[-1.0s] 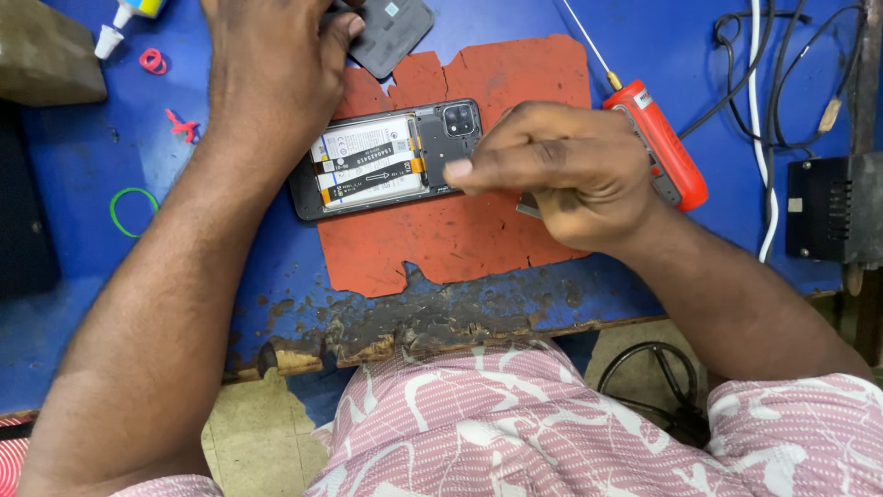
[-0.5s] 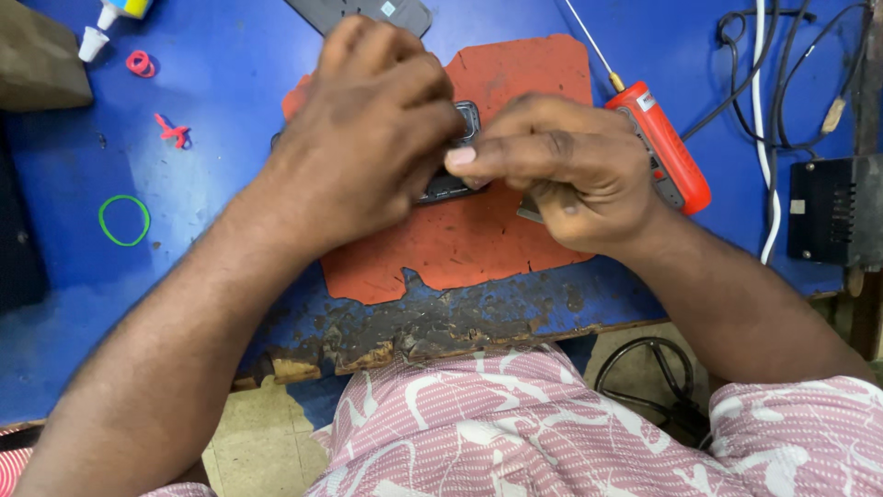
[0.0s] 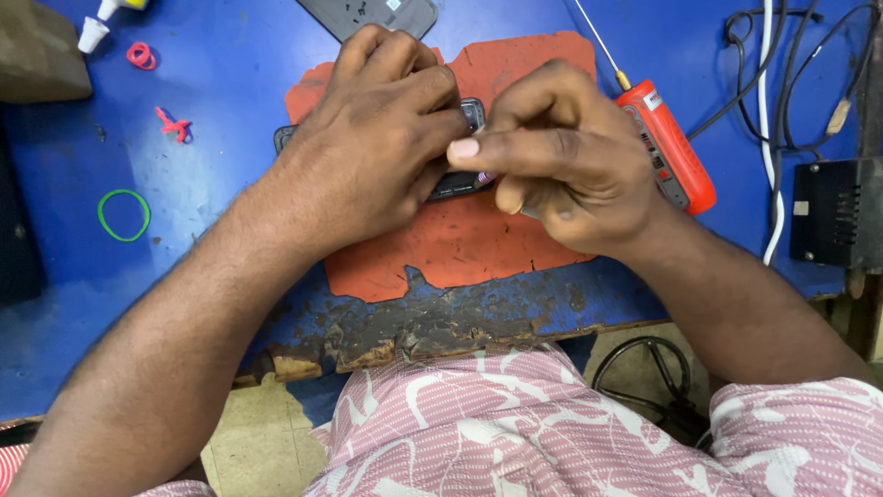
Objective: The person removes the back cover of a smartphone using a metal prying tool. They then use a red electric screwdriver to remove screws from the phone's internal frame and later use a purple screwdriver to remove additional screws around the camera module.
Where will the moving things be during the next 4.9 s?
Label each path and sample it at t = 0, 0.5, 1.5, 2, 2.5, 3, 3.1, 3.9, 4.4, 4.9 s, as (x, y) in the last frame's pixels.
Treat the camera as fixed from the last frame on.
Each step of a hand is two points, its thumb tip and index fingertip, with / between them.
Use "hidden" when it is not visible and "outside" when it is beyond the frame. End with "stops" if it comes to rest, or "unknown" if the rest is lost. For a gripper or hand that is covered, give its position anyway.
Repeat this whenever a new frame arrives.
purple screwdriver: (486, 175) (485, 179) (511, 145) (504, 152) (496, 158) (498, 158) (498, 158) (520, 153) (597, 101) (572, 107)
left hand: (446, 161)/(455, 137) (448, 160)/(453, 140) (348, 35)/(360, 26) (353, 33)/(352, 22) (403, 86)/(403, 79) (418, 101)/(412, 94) (419, 102)/(412, 95) (444, 142)/(439, 120) (374, 51)/(372, 40) (342, 60)/(322, 26)
right hand: (520, 168)/(471, 158) (518, 158)/(475, 151) (500, 139)/(492, 106) (510, 151)/(473, 151) (521, 149)/(483, 138) (520, 145)/(482, 143) (506, 152)/(480, 136) (521, 135)/(512, 109) (589, 102)/(646, 56) (563, 103)/(599, 60)

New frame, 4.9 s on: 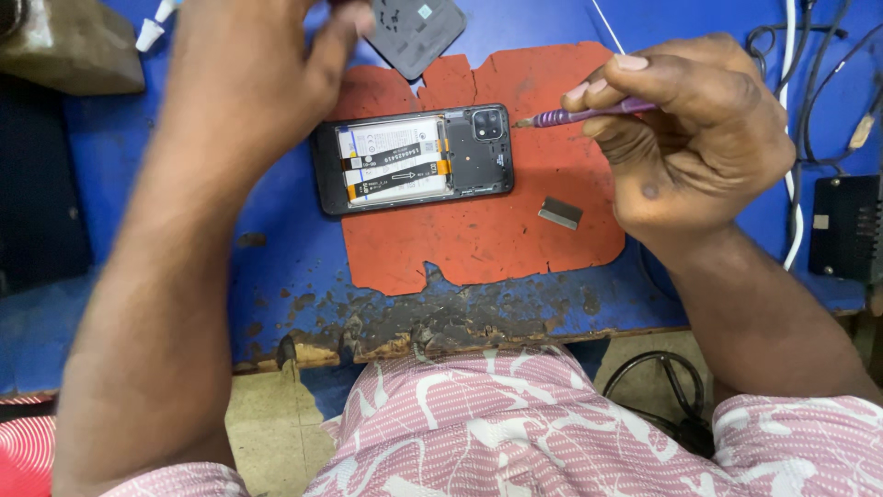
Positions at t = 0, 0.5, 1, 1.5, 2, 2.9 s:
opened black smartphone: (413, 160) (419, 163) (491, 144) (510, 142) (515, 139) (515, 136)
purple screwdriver: (593, 113) (592, 118) (584, 121) (509, 162) (494, 168) hidden
left hand: (367, 61)/(348, 28) (382, 205)/(379, 107) (464, 194)/(484, 96) (419, 155)/(437, 97) (422, 150)/(439, 107) (411, 148)/(422, 109)
right hand: (584, 108)/(623, 67) (583, 112)/(621, 72) (571, 120)/(614, 76) (513, 159)/(528, 113) (490, 171)/(493, 131) (483, 187)/(443, 188)

